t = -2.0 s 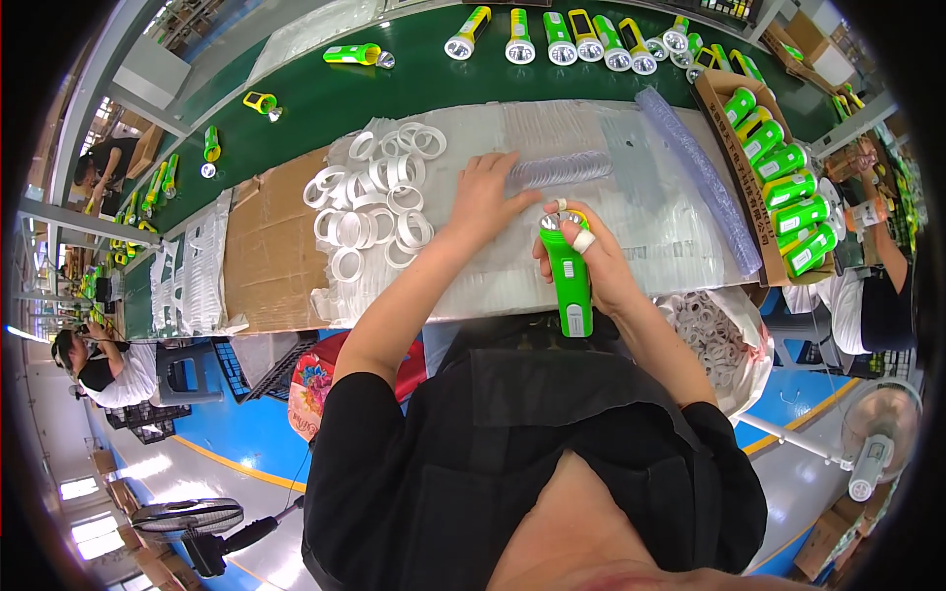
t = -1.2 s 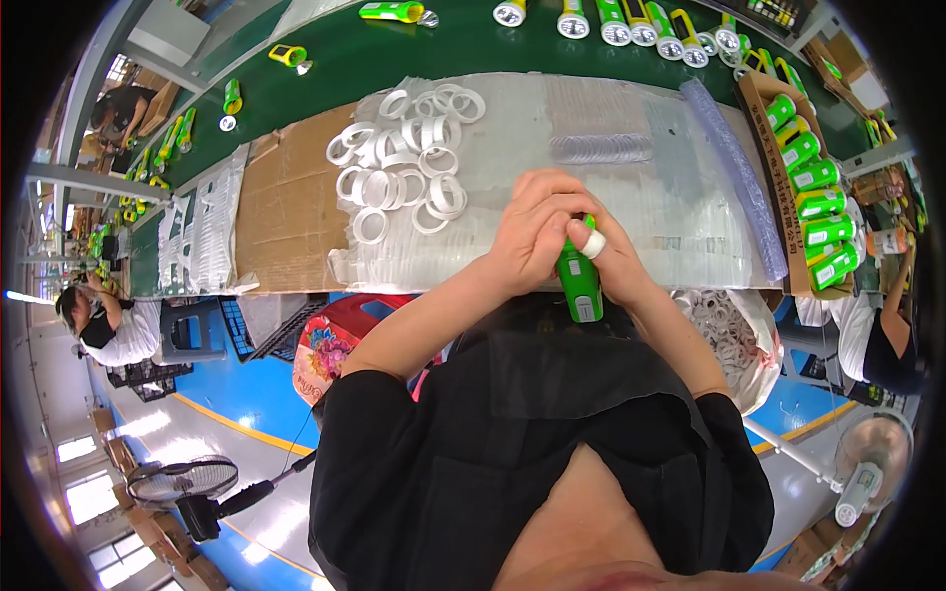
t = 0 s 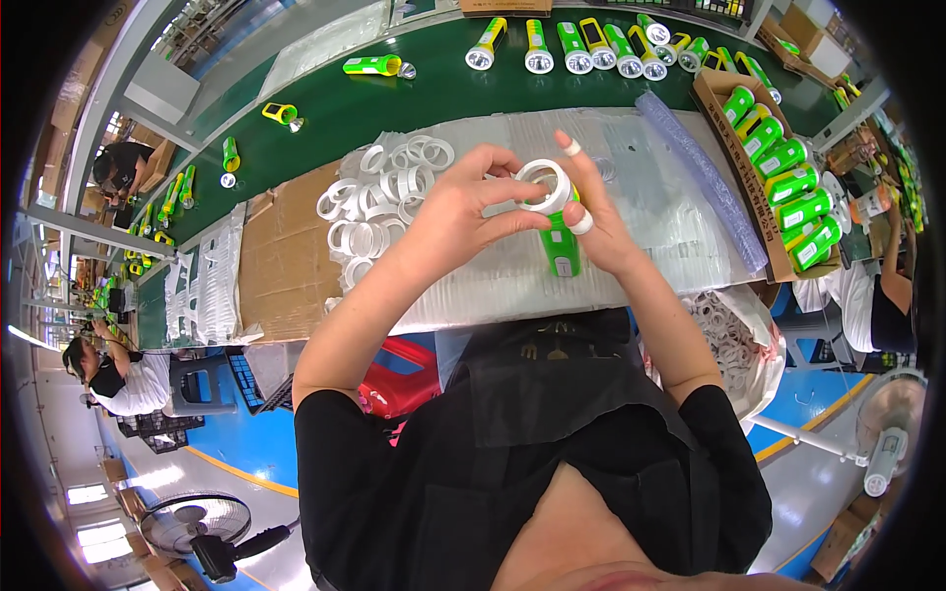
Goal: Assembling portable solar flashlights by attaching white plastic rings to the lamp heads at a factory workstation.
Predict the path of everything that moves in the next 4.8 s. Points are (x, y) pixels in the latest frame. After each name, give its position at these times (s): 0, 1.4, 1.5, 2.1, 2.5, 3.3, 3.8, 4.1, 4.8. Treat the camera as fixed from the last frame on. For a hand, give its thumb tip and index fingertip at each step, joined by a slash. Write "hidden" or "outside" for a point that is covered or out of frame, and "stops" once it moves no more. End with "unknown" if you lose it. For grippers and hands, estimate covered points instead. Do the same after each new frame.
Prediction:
green and yellow solar flashlight: (559, 235) (581, 243) (579, 245) (552, 263) (457, 37) (471, 41) stops
green and yellow solar flashlight: (375, 66) (375, 66) (375, 66) (375, 66) (377, 55) (464, 111) (546, 275) (543, 292) (576, 264)
white plastic ring: (541, 186) (600, 190) (601, 190) (631, 220) (498, 27) (487, 49) stops
left hand: (537, 225)/(544, 188) (602, 222)/(591, 188) (602, 223)/(591, 188) (559, 329)/(606, 218) (449, 60)/(424, 30) (494, 151)/(500, 102) (512, 209)/(533, 206) (515, 225)/(541, 228) (532, 194)/(521, 158)
right hand: (550, 204)/(548, 154) (596, 199)/(615, 163) (593, 201)/(606, 169) (625, 243)/(613, 168) (479, 25)/(503, 22) (505, 150)/(478, 101) (523, 242)/(517, 218) (521, 256)/(507, 238) (574, 211)/(553, 206)

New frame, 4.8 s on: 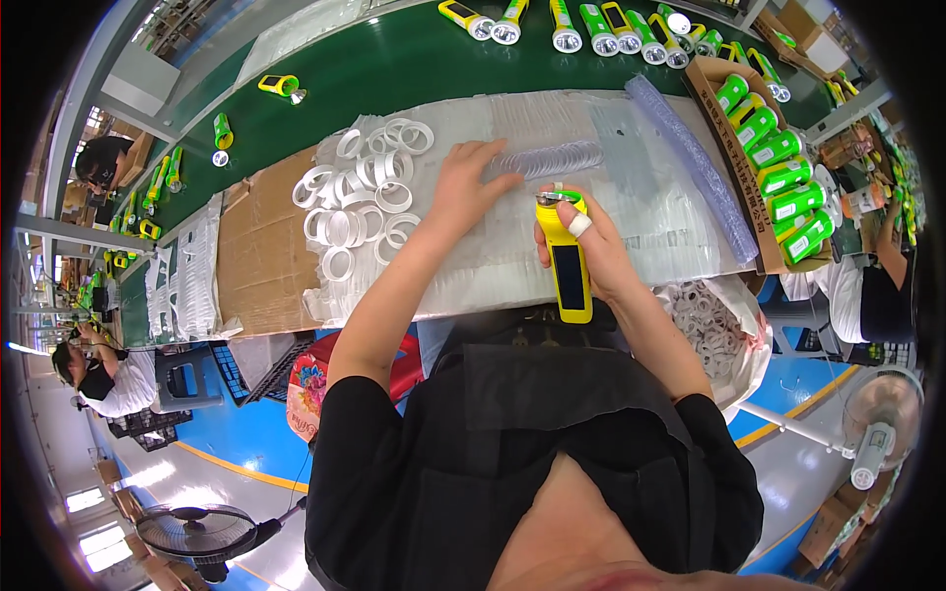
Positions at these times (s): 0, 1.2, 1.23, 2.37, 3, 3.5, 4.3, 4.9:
green and yellow solar flashlight: (566, 257) (528, 217) (528, 216) (557, 229) (565, 239) (561, 241) (558, 229) (548, 246)
clear plastic lens: hidden (537, 172) (537, 171) (563, 175) hidden hidden hidden (577, 174)
left hand: (519, 178)/(508, 141) (427, 233)/(397, 197) (425, 238)/(398, 202) (553, 224)/(557, 174) (577, 209)/(572, 172) (582, 210)/(576, 174) (582, 202)/(571, 167) (578, 208)/(573, 174)
right hand: (564, 198)/(542, 192) (535, 178)/(516, 153) (530, 180)/(515, 154) (569, 199)/(561, 148) (563, 184)/(597, 138) (571, 188)/(611, 154) (560, 175)/(572, 108) (549, 189)/(570, 119)

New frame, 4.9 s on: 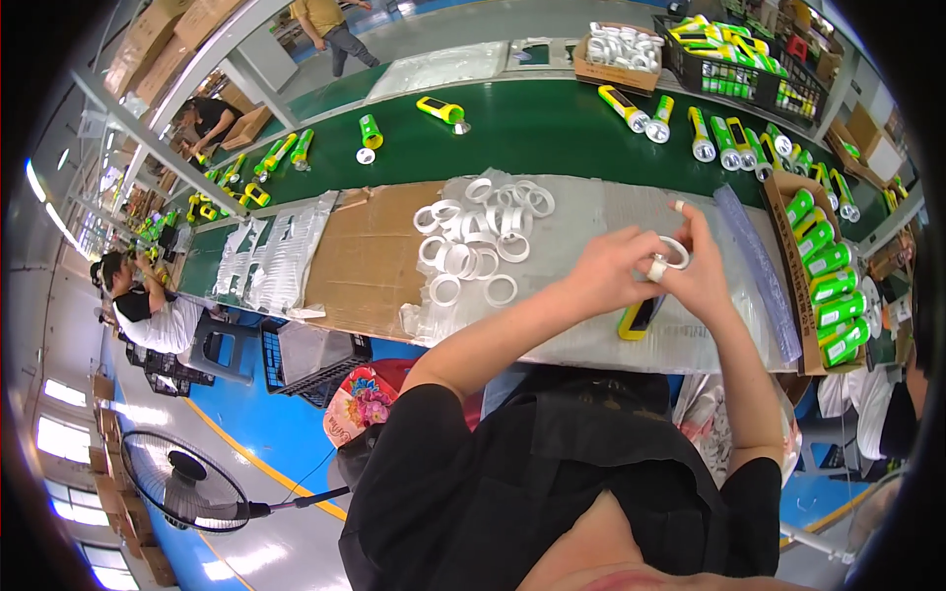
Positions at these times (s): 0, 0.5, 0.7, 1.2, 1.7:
green and yellow solar flashlight: (645, 303) (642, 293) (645, 289) (636, 279) (555, 106)
white plastic ring: (668, 254) (656, 245) (658, 252) (621, 246) hidden
left hand: (664, 283)/(666, 253) (652, 279)/(654, 247) (649, 277)/(647, 245) (622, 255)/(630, 225) (576, 121)/(567, 101)
right hand: (644, 262)/(668, 208) (642, 263)/(660, 198) (616, 299)/(634, 260) (625, 326)/(619, 288) (824, 327)/(820, 275)

